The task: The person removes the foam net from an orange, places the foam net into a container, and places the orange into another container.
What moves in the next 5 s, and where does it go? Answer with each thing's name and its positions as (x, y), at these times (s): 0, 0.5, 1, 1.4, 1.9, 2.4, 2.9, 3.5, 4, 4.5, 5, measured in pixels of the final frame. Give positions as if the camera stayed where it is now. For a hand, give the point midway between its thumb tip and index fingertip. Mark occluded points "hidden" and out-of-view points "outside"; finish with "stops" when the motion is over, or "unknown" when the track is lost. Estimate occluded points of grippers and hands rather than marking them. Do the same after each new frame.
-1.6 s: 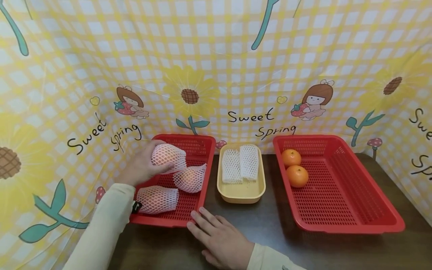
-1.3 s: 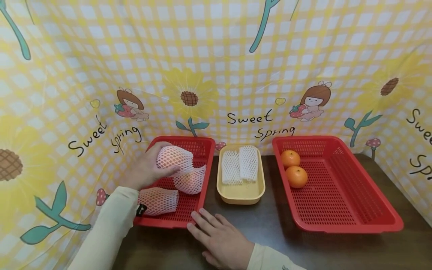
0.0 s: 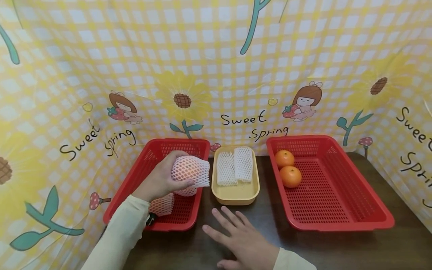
orange: (184, 170) (191, 175) (204, 187) (215, 200) (227, 217) (233, 227) (234, 233) stops
white foam net: (190, 171) (197, 177) (209, 190) (219, 202) (231, 219) (237, 229) (237, 236) (232, 235) stops
left hand: (185, 169) (191, 175) (203, 187) (213, 197) (225, 214) (229, 224) (229, 231) (223, 227) (210, 228) stops
right hand: (203, 244) (221, 240) (233, 238) (240, 237) (244, 238) (248, 241) (253, 244) (252, 247) (249, 246) (243, 239) (238, 232)

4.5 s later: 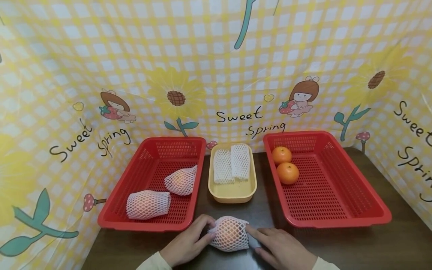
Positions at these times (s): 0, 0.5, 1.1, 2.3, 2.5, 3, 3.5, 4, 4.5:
orange: (228, 232) (228, 232) (227, 231) (234, 234) (237, 232) (247, 225) (253, 218) (254, 216) (258, 210)
right hand: (241, 238) (235, 231) (227, 225) (228, 233) (233, 230) (240, 221) (243, 216) (244, 214) (248, 209)

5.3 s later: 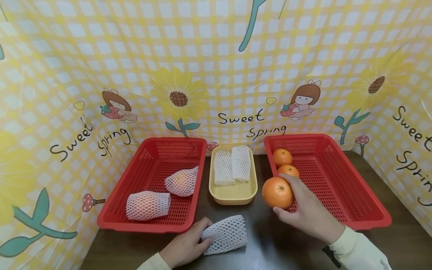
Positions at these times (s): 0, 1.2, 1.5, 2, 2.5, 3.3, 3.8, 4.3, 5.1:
orange: (277, 194) (305, 161) (307, 157) (310, 151) (309, 148) (306, 147) (304, 149) (303, 151) (299, 156)
right hand: (268, 191) (295, 159) (298, 155) (300, 148) (299, 144) (297, 143) (297, 146) (296, 149) (292, 155)

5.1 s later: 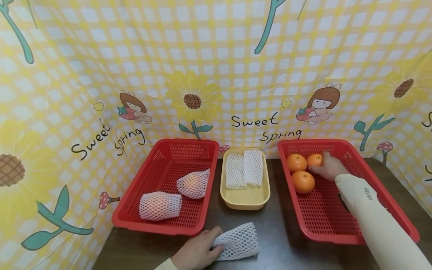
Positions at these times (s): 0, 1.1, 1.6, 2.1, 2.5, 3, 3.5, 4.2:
white foam net: (237, 242) (239, 243) (239, 239) (240, 235) (245, 228) (251, 209) (249, 186) (247, 163)
left hand: (217, 243) (219, 242) (220, 239) (222, 236) (226, 229) (233, 211) (232, 188) (229, 164)
right hand: (307, 160) (308, 160) (311, 159) (300, 165) (296, 171) unknown

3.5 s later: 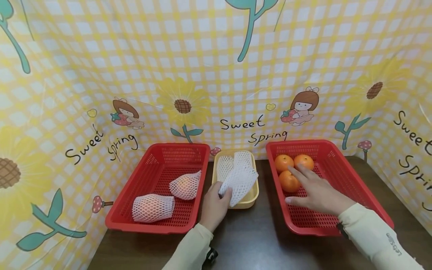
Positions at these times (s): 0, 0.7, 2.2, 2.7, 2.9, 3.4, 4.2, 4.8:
white foam net: (238, 184) (236, 163) (223, 158) (224, 164) stops
left hand: (223, 187) (219, 164) (231, 165) (209, 153) (198, 151) (183, 164) (176, 183) (177, 184)
right hand: (279, 183) (277, 185) (267, 189) (260, 191) (260, 192) (254, 197) (240, 209) (207, 228)

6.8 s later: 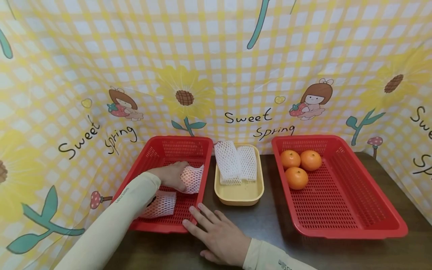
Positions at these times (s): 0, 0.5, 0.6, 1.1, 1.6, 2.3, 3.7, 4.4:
orange in white foam net: (192, 178) (189, 172) (188, 171) (184, 163) (185, 164) (191, 168) (218, 182) (231, 198)
left hand: (183, 177) (180, 169) (180, 168) (177, 159) (179, 161) (185, 165) (211, 179) (224, 193)

